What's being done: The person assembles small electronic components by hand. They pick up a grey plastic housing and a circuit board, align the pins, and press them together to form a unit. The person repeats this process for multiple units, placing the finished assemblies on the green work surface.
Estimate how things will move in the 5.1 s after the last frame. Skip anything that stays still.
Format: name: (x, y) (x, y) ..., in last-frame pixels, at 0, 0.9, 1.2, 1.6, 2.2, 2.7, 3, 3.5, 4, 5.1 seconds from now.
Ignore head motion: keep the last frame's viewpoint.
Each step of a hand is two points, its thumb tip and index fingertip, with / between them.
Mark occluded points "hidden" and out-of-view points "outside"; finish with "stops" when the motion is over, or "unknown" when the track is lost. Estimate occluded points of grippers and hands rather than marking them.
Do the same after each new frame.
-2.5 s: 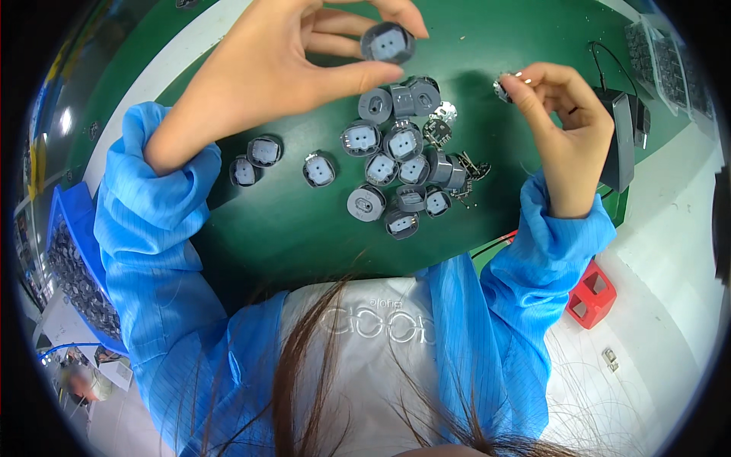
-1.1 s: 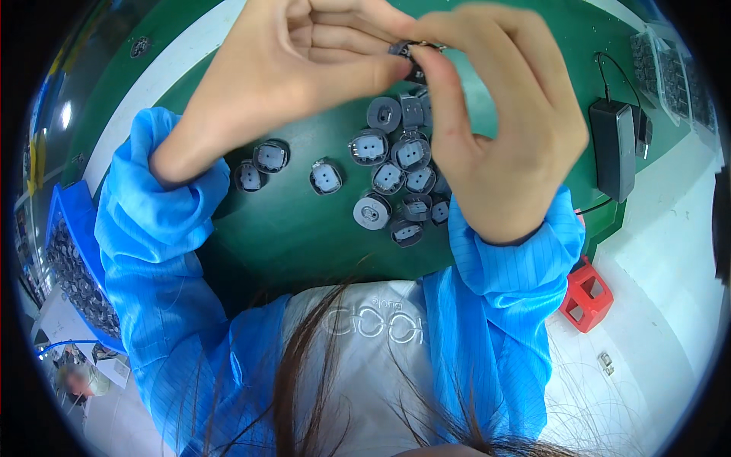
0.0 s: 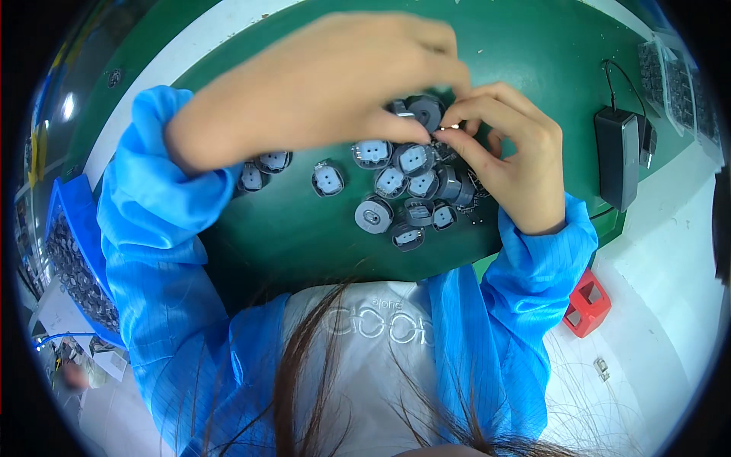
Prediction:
grey plastic housing: (425, 112) (411, 46) (414, 54) (426, 63) (434, 77) (430, 67) (435, 58) hidden hidden hidden
small circuit board with pins: (447, 129) (451, 76) (455, 71) (449, 73) (442, 82) (433, 70) (442, 73) hidden hidden hidden
grey plastic housing: hidden hidden hidden hidden hidden hidden hidden (404, 65) (426, 57) hidden
small circuit board with pins: (452, 148) (452, 148) (452, 148) (452, 148) (452, 148) (452, 148) (452, 148) (439, 150) (436, 76) hidden
left hand: (413, 98)/(450, 71) (410, 67)/(432, 46) (411, 85)/(436, 53) (406, 94)/(437, 57) (408, 101)/(436, 62) (390, 88)/(418, 54) (415, 80)/(446, 55) outside (406, 82)/(426, 51) outside
right hand: (446, 137)/(450, 116) (460, 69)/(466, 40) (474, 67)/(487, 36) (469, 67)/(468, 44) (460, 69)/(462, 54) (452, 49)/outside (439, 78)/(428, 22) (447, 165)/(423, 158) (452, 70)/(454, 52) (500, 137)/(498, 84)

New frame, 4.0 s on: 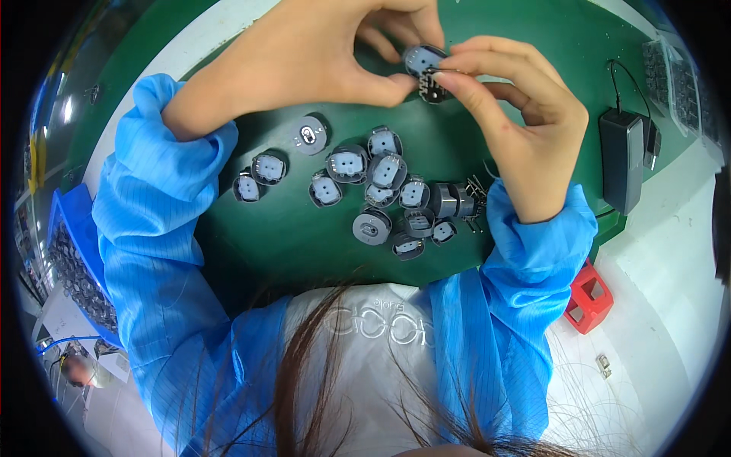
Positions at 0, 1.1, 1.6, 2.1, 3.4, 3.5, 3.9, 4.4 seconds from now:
grey plastic housing: (340, 71) (340, 71) (340, 71) (383, 58) (418, 80) (431, 78) (430, 73) (428, 63)
small circuit board with pins: hidden (478, 194) (479, 172) (492, 95) (446, 81) (455, 81) (440, 77) (435, 80)
left hand: (402, 88)/(423, 54) outside outside (362, 78)/(404, 47) (418, 117)/(439, 66) (427, 114)/(450, 61) (422, 108)/(437, 67) (421, 99)/(439, 64)
right hand: (451, 74)/(453, 55) (501, 144)/(499, 89) (496, 168)/(488, 145) (485, 85)/(470, 56) (461, 78)/(465, 62) (466, 76)/(468, 61) (458, 60)/(465, 49) (423, 90)/(414, 30)

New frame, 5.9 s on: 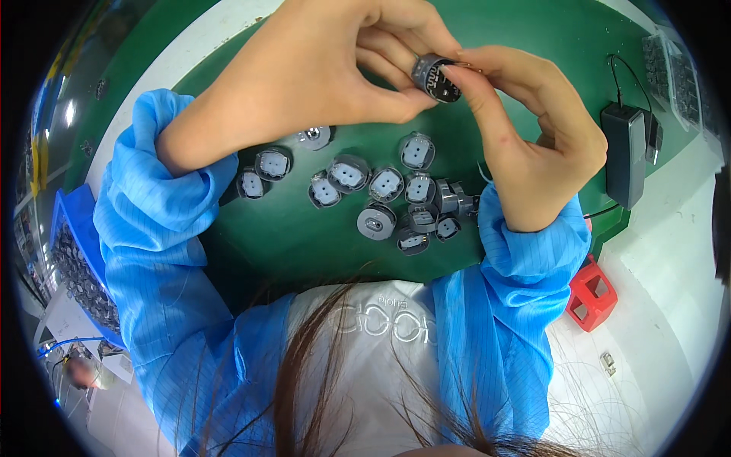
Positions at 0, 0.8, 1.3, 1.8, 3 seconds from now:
grey plastic housing: (432, 75) (434, 53) hidden hidden hidden
grey plastic housing: (417, 151) (417, 151) (417, 151) (417, 151) (430, 79)
small circuit board with pins: (471, 206) (471, 206) (471, 206) (477, 187) (441, 84)
left hand: (414, 107)/(443, 63) (407, 84)/(433, 50) outside outside (416, 108)/(429, 68)
right hand: (462, 71)/(471, 45) (428, 57)/(422, 5) (507, 151)/(489, 116) (486, 189)/(475, 166) (458, 72)/(463, 60)

